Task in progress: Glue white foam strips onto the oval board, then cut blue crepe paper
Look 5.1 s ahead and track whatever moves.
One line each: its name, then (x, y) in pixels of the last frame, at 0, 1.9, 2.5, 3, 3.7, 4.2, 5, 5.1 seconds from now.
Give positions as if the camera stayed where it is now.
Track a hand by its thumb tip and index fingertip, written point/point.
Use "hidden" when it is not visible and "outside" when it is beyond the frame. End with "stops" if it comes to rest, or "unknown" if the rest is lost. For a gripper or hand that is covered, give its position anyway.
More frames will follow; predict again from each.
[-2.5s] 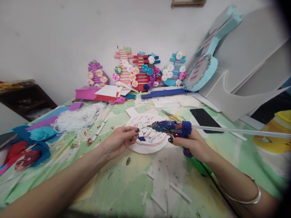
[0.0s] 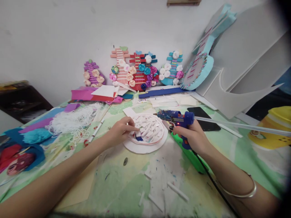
blue hot glue gun: (178, 117) hidden (171, 126) (175, 124) (174, 125) (177, 120) (182, 115) (182, 115)
long white foam strip: (178, 191) (143, 131) (142, 130) (141, 130) (141, 132) (142, 132) (151, 140) (151, 140)
left hand: (131, 129)/(141, 131) (142, 128)/(142, 129) (142, 129)/(142, 128) (142, 129)/(141, 128) (144, 133)/(141, 131) (144, 134)/(141, 132) (154, 141)/(158, 143) (154, 141)/(158, 144)

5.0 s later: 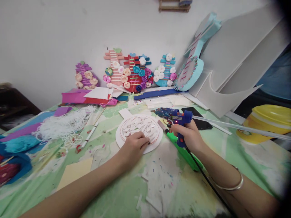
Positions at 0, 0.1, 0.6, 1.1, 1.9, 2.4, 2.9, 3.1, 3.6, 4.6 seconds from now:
blue hot glue gun: (176, 116) (176, 116) (176, 116) (177, 116) (175, 116) (174, 116) (174, 117) (173, 117) (174, 117) (162, 131)
short white foam strip: (139, 202) (139, 202) (139, 202) (139, 202) (139, 202) (139, 202) (138, 173) (137, 163) (137, 144) (137, 136)
left hand: (150, 143)/(154, 144) (150, 142)/(154, 145) (152, 148)/(153, 149) (152, 149)/(154, 140) (151, 149)/(155, 142) (151, 149)/(156, 139) (142, 204)/(131, 201) (137, 202)/(133, 208) (138, 145)/(137, 146) (136, 139)/(136, 141)
right hand: (170, 127)/(174, 130) (171, 127)/(174, 130) (170, 127)/(173, 130) (171, 127)/(174, 130) (170, 127)/(172, 129) (168, 128)/(172, 130) (168, 127)/(173, 130) (167, 128)/(172, 131) (168, 129)/(174, 132) (160, 141)/(155, 136)

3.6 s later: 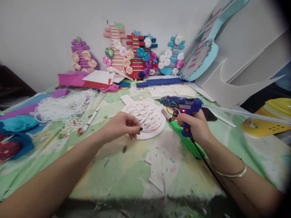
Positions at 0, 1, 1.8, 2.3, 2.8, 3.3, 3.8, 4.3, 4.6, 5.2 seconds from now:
blue hot glue gun: (183, 105) (170, 118) (174, 113) stops
short white foam strip: (140, 131) (141, 122) (139, 122) (139, 123) hidden hidden hidden hidden hidden hidden
left hand: (142, 131)/(141, 133) (140, 125)/(140, 127) (136, 124)/(138, 126) (139, 125)/(141, 127) (139, 125)/(142, 127) (139, 127)/(141, 130) (139, 129)/(139, 133) (138, 126)/(143, 127) (139, 126)/(145, 125) (135, 128)/(138, 132)
right hand: (176, 116)/(182, 120) (166, 128)/(162, 123) (169, 124)/(166, 120) (169, 123)/(162, 115) (169, 124)/(160, 112) (169, 124)/(161, 113) (168, 124)/(162, 114) (169, 123)/(163, 116) stops

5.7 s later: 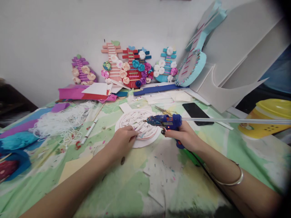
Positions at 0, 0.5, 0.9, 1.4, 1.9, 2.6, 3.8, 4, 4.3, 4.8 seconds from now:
blue hot glue gun: (167, 122) (167, 121) (167, 121) (169, 119) (168, 120) (167, 124) (165, 129) (165, 129) (165, 129) (171, 120)
small white foam strip: (146, 173) (146, 173) (146, 173) (146, 173) (146, 175) (135, 129) (137, 131) stops
left hand: (135, 135)/(140, 137) (134, 134)/(139, 134) (133, 133)/(140, 135) (148, 168)/(152, 175) (142, 173)/(147, 179) (135, 131)/(134, 127) (136, 132)/(136, 128) stops
right hand: (164, 132)/(159, 125) (164, 132)/(159, 128) (163, 132)/(156, 125) (164, 131)/(164, 128) (164, 131)/(164, 128) (162, 135)/(159, 129) (163, 141)/(162, 140) (163, 141)/(163, 141) (163, 141)/(163, 141) (166, 132)/(162, 126)

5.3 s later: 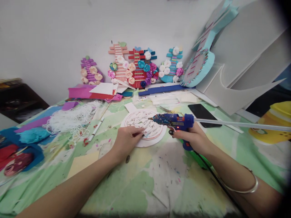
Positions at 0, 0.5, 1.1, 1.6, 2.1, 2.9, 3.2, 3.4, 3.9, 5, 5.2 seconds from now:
blue hot glue gun: (176, 121) (176, 121) (176, 121) (177, 120) (178, 120) (177, 119) (176, 122) (174, 128) (171, 133) (177, 121) (177, 121)
white foam strip: (161, 200) (161, 200) (161, 200) (161, 200) (161, 200) (146, 138) (143, 127) (143, 127) (142, 131) (141, 135) (142, 136)
left hand: (143, 134)/(147, 131) (143, 134)/(147, 135) (142, 139)/(146, 138) (140, 135)/(144, 134) (142, 136)/(145, 137) (153, 156)/(154, 156) (139, 129)/(139, 127) (140, 131)/(141, 129) (142, 132)/(141, 129) (136, 133)/(139, 134) (137, 135)/(140, 135)
right hand: (171, 132)/(168, 128) (172, 132)/(168, 127) (171, 132)/(168, 127) (172, 131)/(170, 127) (172, 131)/(169, 126) (171, 130)/(172, 127) (170, 131)/(167, 125) (168, 136)/(165, 129) (166, 143)/(165, 140) (171, 130)/(169, 127) (171, 130)/(169, 127)

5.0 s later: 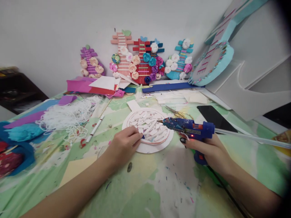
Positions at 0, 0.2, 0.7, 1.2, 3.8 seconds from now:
blue hot glue gun: (191, 128) (192, 128) (191, 128) (186, 124) (193, 121)
left hand: (140, 137)/(144, 139) (142, 140)/(145, 140) (145, 140)/(148, 140) (147, 139)/(148, 138) (137, 130)/(143, 128)
right hand: (183, 139)/(181, 134) (184, 139)/(180, 133) (184, 141)/(180, 136) (178, 131)/(175, 129) (185, 125)/(181, 124)

